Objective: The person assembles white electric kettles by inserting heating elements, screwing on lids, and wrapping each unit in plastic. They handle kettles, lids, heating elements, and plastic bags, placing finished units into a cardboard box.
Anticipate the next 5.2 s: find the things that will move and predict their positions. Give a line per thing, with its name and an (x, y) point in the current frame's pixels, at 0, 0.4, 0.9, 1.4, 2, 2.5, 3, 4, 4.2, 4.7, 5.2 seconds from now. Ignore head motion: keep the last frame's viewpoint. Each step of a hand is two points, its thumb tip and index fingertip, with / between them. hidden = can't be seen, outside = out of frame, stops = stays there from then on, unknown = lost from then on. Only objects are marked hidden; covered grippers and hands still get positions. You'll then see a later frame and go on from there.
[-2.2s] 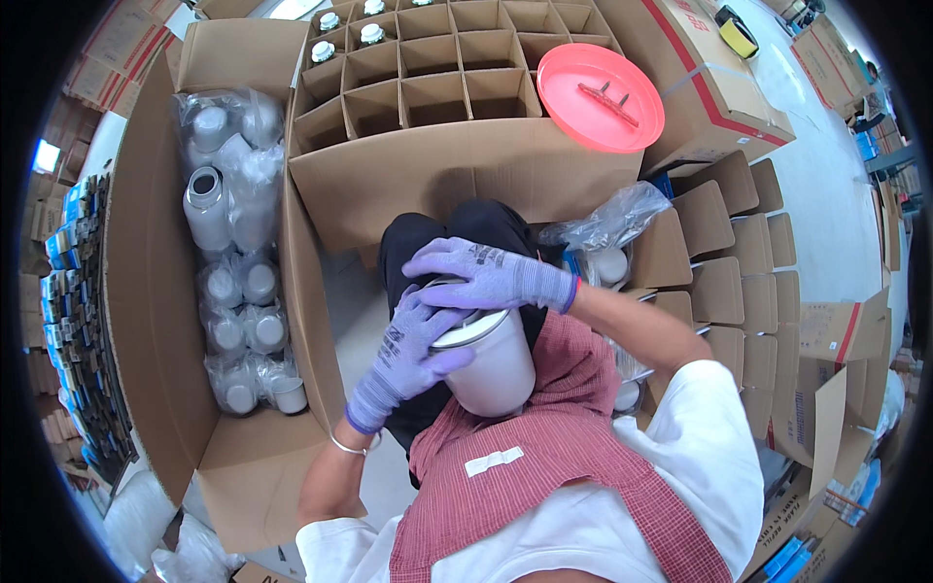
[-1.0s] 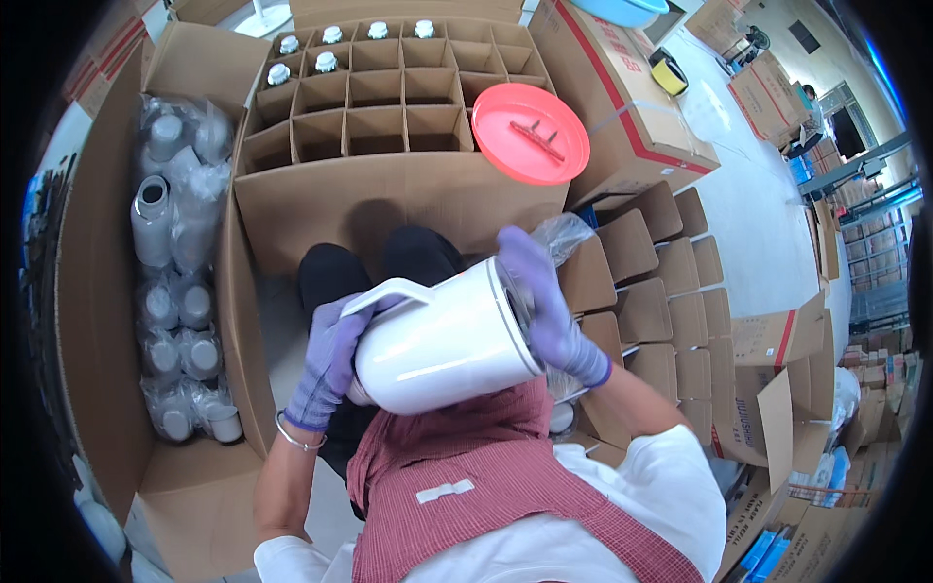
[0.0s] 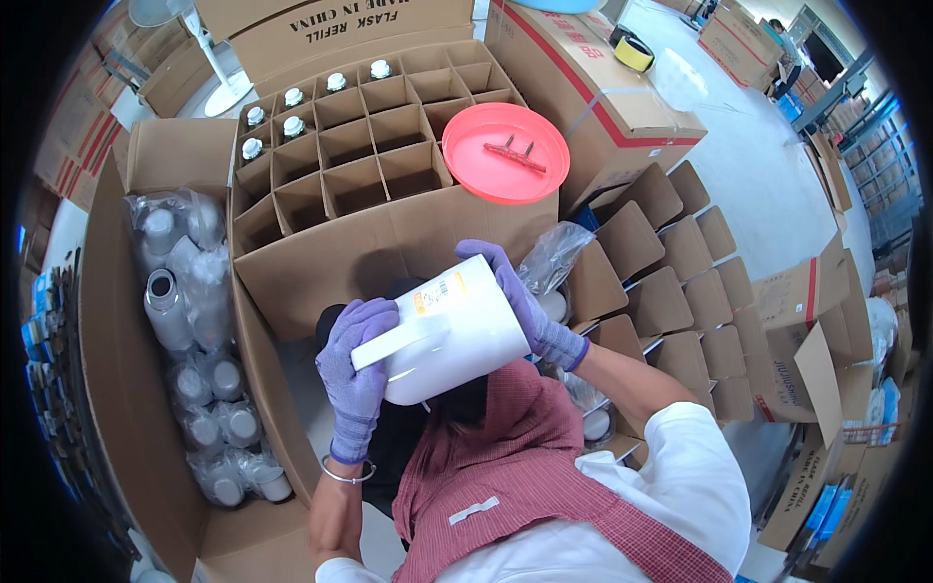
white flask with handle: (442, 334) (410, 294) (362, 306) (374, 334) (451, 399) (451, 399) (445, 395) (387, 355) (357, 310) (433, 386) (433, 386)
round white flask base: (506, 302) (457, 246) (388, 267) (418, 294) (449, 360) (449, 360) (441, 359) (322, 296) (347, 308) (415, 339) (415, 339)
red two-pronged tool: (515, 156) (515, 156) (470, 147) (446, 302) (492, 204) (511, 165) stops
white cup lid: hidden hidden (181, 261) (181, 261) (181, 261) (175, 241) (459, 233) (496, 433) (466, 368) (458, 456) (458, 456)
clear plastic bag: (211, 296) (211, 296) (211, 296) (211, 296) (211, 296) (211, 296) (211, 296) (211, 296) (211, 296) (211, 296) (193, 220)
left hand: (379, 340)/(388, 316) (329, 296)/(341, 276) (279, 303)/(305, 302) (292, 333)/(309, 318) (344, 413)/(338, 386) (186, 243)/(182, 240) (407, 435)/(366, 391) (351, 371)/(356, 356) (309, 354)/(331, 353) (281, 355)/(280, 345) (174, 210)/(189, 199)
right hand: (474, 282)/(461, 243) (451, 220)/(436, 187) (455, 175)/(447, 167) (449, 326)/(441, 296) (499, 158)/(506, 143) (361, 265)/(347, 220) (461, 235)/(457, 204) (473, 371)/(429, 412) (502, 337)/(440, 341) (469, 313)/(461, 311) (307, 260)/(299, 230)

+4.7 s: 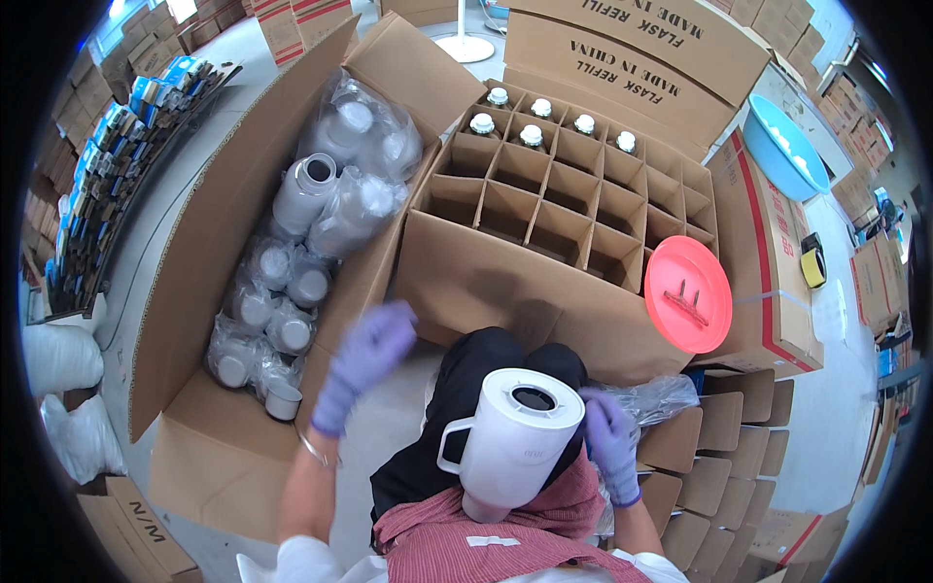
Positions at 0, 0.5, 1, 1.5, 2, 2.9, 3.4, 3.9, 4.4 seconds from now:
white flask with handle: (515, 442) (515, 442) (515, 442) (515, 442) (499, 443) outside outside outside hidden
white cup lid: (485, 506) (485, 506) (485, 506) (485, 506) (483, 509) outside outside outside hidden
clear plastic bag: (354, 213) (407, 149) (514, 229) (554, 257) (545, 389) outside outside outside hidden
left hand: (403, 328)/(406, 317) (397, 126)/(416, 127) (469, 250)/(478, 174) (492, 235)/(504, 234) (441, 428)/(443, 387) outside (574, 452)/(589, 445) (576, 443)/(587, 436) (519, 349)/(535, 331)
right hand: (590, 408)/(582, 401) (503, 277)/(507, 242) (589, 165)/(560, 172) (559, 298)/(579, 253) (539, 477)/(565, 451) outside outside outside outside

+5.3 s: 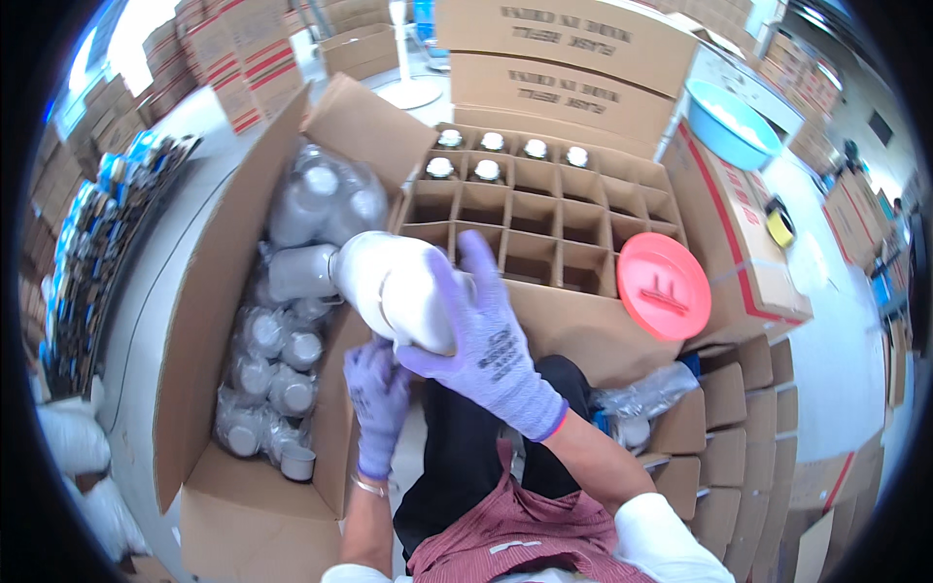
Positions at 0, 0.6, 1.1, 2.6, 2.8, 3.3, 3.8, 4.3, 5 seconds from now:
white flask with handle: (386, 284) (519, 449) (526, 476) (525, 478) (523, 468) (523, 468) (523, 468) (523, 468) (499, 481)
white cup lid: (426, 303) (647, 258) stops
round white flask base: hidden (513, 385) (535, 442) (538, 452) (538, 411) (540, 310) (560, 234) stops
silvered glass flask liner: (487, 171) (487, 171) (487, 171) (487, 171) (487, 171) (487, 171) (482, 167) (483, 147) (468, 444)
left hand: (409, 362)/(395, 352) (461, 474)/(462, 450) (500, 425)/(521, 425) (509, 483)/(519, 423) (523, 436)/(528, 385) (532, 361)/(548, 327) (486, 262)/(478, 226) (475, 243)/(461, 216) (460, 453)/(439, 399)
right hand: (421, 351)/(438, 263) (588, 366)/(591, 321) (551, 470)/(546, 455) (574, 452)/(575, 411) (562, 374)/(548, 351) (540, 328)/(545, 279) (486, 181)/(493, 165) (503, 155)/(502, 133) (570, 508)/(571, 474)

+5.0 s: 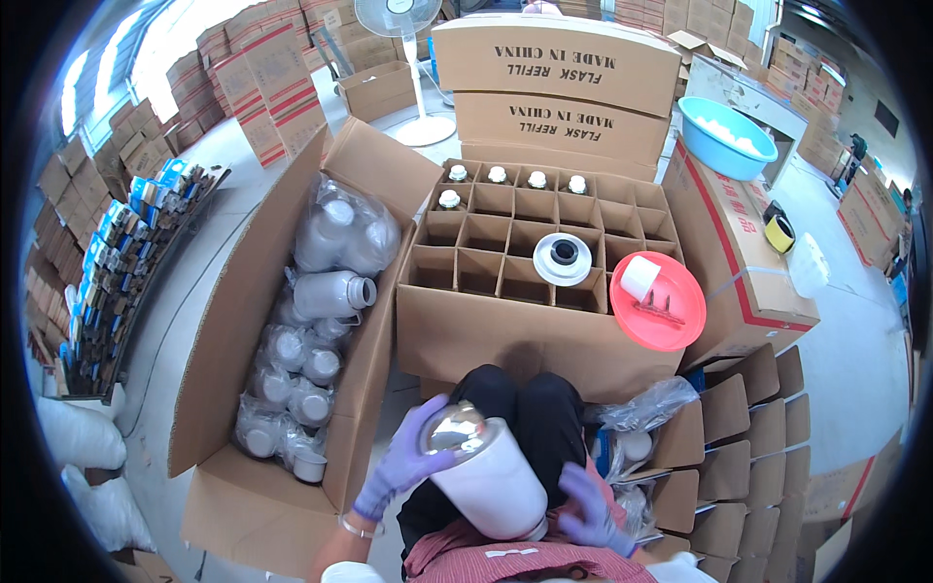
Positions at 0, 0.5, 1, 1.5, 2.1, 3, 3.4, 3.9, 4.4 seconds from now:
white flask with handle: (491, 481) (471, 465) (491, 430) (511, 467) (518, 466) (518, 466) (516, 476) (516, 497) (516, 493)
round white flask base: (561, 258) (561, 258) (561, 258) (561, 258) (517, 309) (525, 349) (514, 437) (519, 460) (495, 453)
silvered glass flask liner: (456, 433) (499, 459) (527, 400) (518, 455) (518, 452) (518, 452) hidden hidden hidden
left hand: (455, 448)/(442, 400) (449, 468)/(450, 433) (466, 458)/(465, 431) (507, 465)/(504, 443) (516, 334)/(520, 309) (527, 394)/(523, 342) (494, 474)/(520, 435) (518, 489)/(521, 449) (493, 477)/(515, 441)
right hand: (560, 514)/(562, 480) (502, 506)/(484, 423) (503, 432)/(532, 354) (563, 317)/(561, 292) (525, 322)/(530, 299) (522, 368)/(530, 325) (541, 399)/(534, 386) (506, 435)/(488, 426) (503, 422)/(496, 414)

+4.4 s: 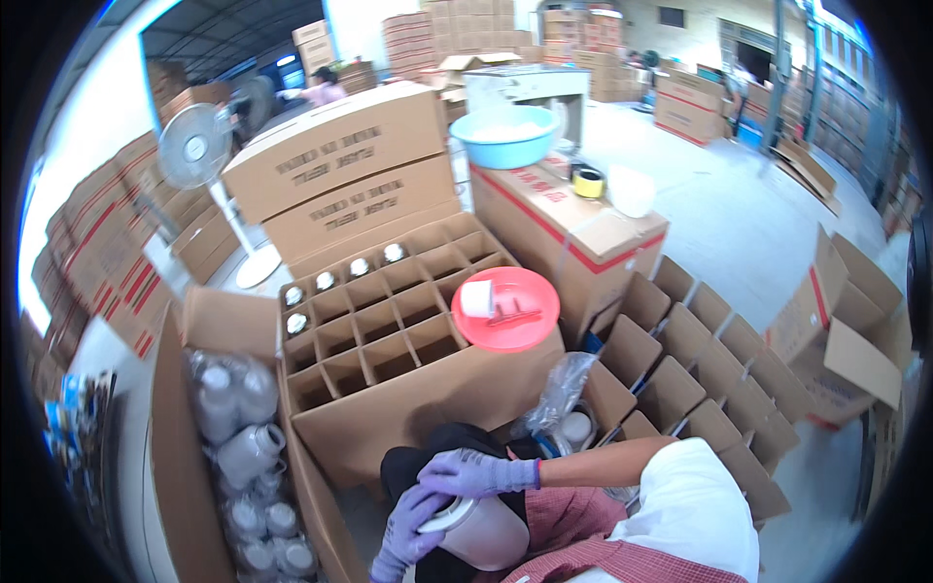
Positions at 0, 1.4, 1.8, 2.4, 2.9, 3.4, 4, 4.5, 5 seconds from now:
white flask with handle: (481, 531) (464, 531) (448, 521) (470, 519) (465, 510) (467, 518) (474, 516) (474, 516) (461, 517)
round white flask base: (445, 510) (461, 489) (452, 493) (460, 488) (456, 483) (455, 487) (459, 484) (459, 484) (445, 483)
right hand: (429, 483)/(424, 480) (450, 499)/(417, 482) (448, 495)/(417, 473) (457, 506)/(426, 486) (449, 503)/(422, 487) (443, 502)/(421, 480) (482, 206)/(463, 218) (511, 212)/(489, 207) (443, 508)/(409, 491)

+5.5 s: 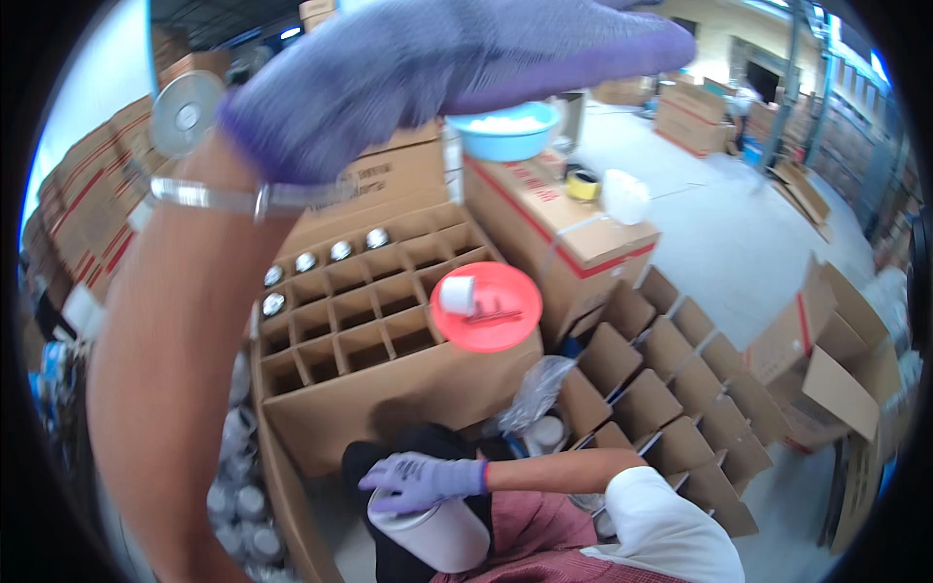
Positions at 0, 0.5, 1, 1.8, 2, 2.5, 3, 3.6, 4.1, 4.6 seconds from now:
white flask with handle: (436, 531) (454, 540) (498, 526) (449, 481) (417, 470) (373, 481) (356, 499) (339, 469) (340, 370) (325, 376)
white cup lid: (458, 294) (458, 294) (458, 294) (458, 294) (458, 294) (458, 294) (458, 294) (458, 294) (464, 292) (405, 410)
round white flask base: (402, 503) (437, 507) (520, 497) (505, 421) (481, 415) (393, 419) (359, 450) (334, 423) hidden hidden
left hand: (607, 89)/(632, 68) (414, 520)/(383, 498) (454, 500)/(438, 484) (388, 474)/(396, 451) (384, 478)/(381, 457) (342, 472)/(346, 453) (328, 475)/(342, 463) (287, 486)/(300, 471) (320, 416)/(337, 391) (331, 424)/(338, 398)
right hand: (381, 509)/(365, 484) (421, 515)/(400, 504) (519, 509)/(498, 467) (474, 419)/(448, 397) (452, 403)/(428, 390) (381, 436)/(352, 402) (374, 476)/(323, 447) (430, 397)/(410, 365) (461, 305)/(455, 281) (428, 398)/(427, 409)

